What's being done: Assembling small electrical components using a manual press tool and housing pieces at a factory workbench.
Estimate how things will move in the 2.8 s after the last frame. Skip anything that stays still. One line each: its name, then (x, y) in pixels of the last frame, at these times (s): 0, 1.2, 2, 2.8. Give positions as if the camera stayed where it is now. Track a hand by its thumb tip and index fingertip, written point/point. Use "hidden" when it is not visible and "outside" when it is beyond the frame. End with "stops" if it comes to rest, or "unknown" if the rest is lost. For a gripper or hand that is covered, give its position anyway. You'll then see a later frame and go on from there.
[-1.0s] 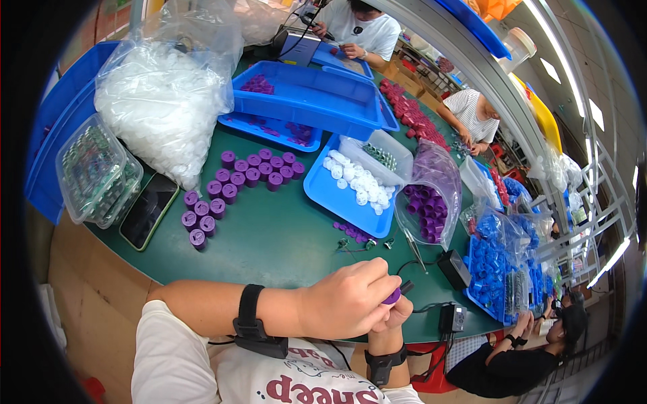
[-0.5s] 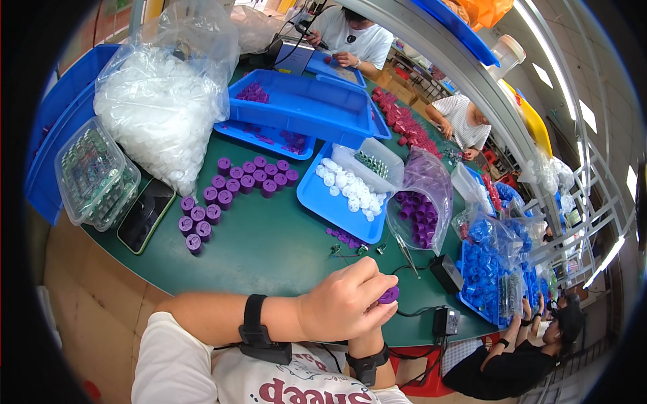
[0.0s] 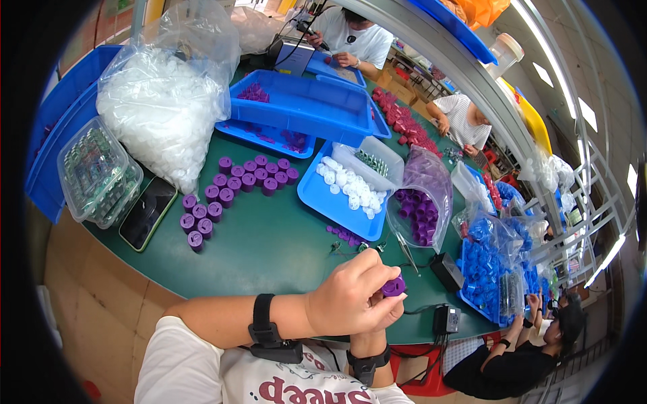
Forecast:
purple cylindrical housing: (393, 287) (303, 273) (303, 270) (297, 241)
black handheld press tool: hidden (324, 259) (331, 257) (400, 238)
left hand: (396, 297)/(395, 273) (302, 279)/(302, 267) (304, 279)/(303, 265) (295, 228)/(298, 239)
right hand: (401, 283)/(380, 269) (336, 242)/(325, 269) (350, 236)/(330, 265) (451, 224)/(415, 242)

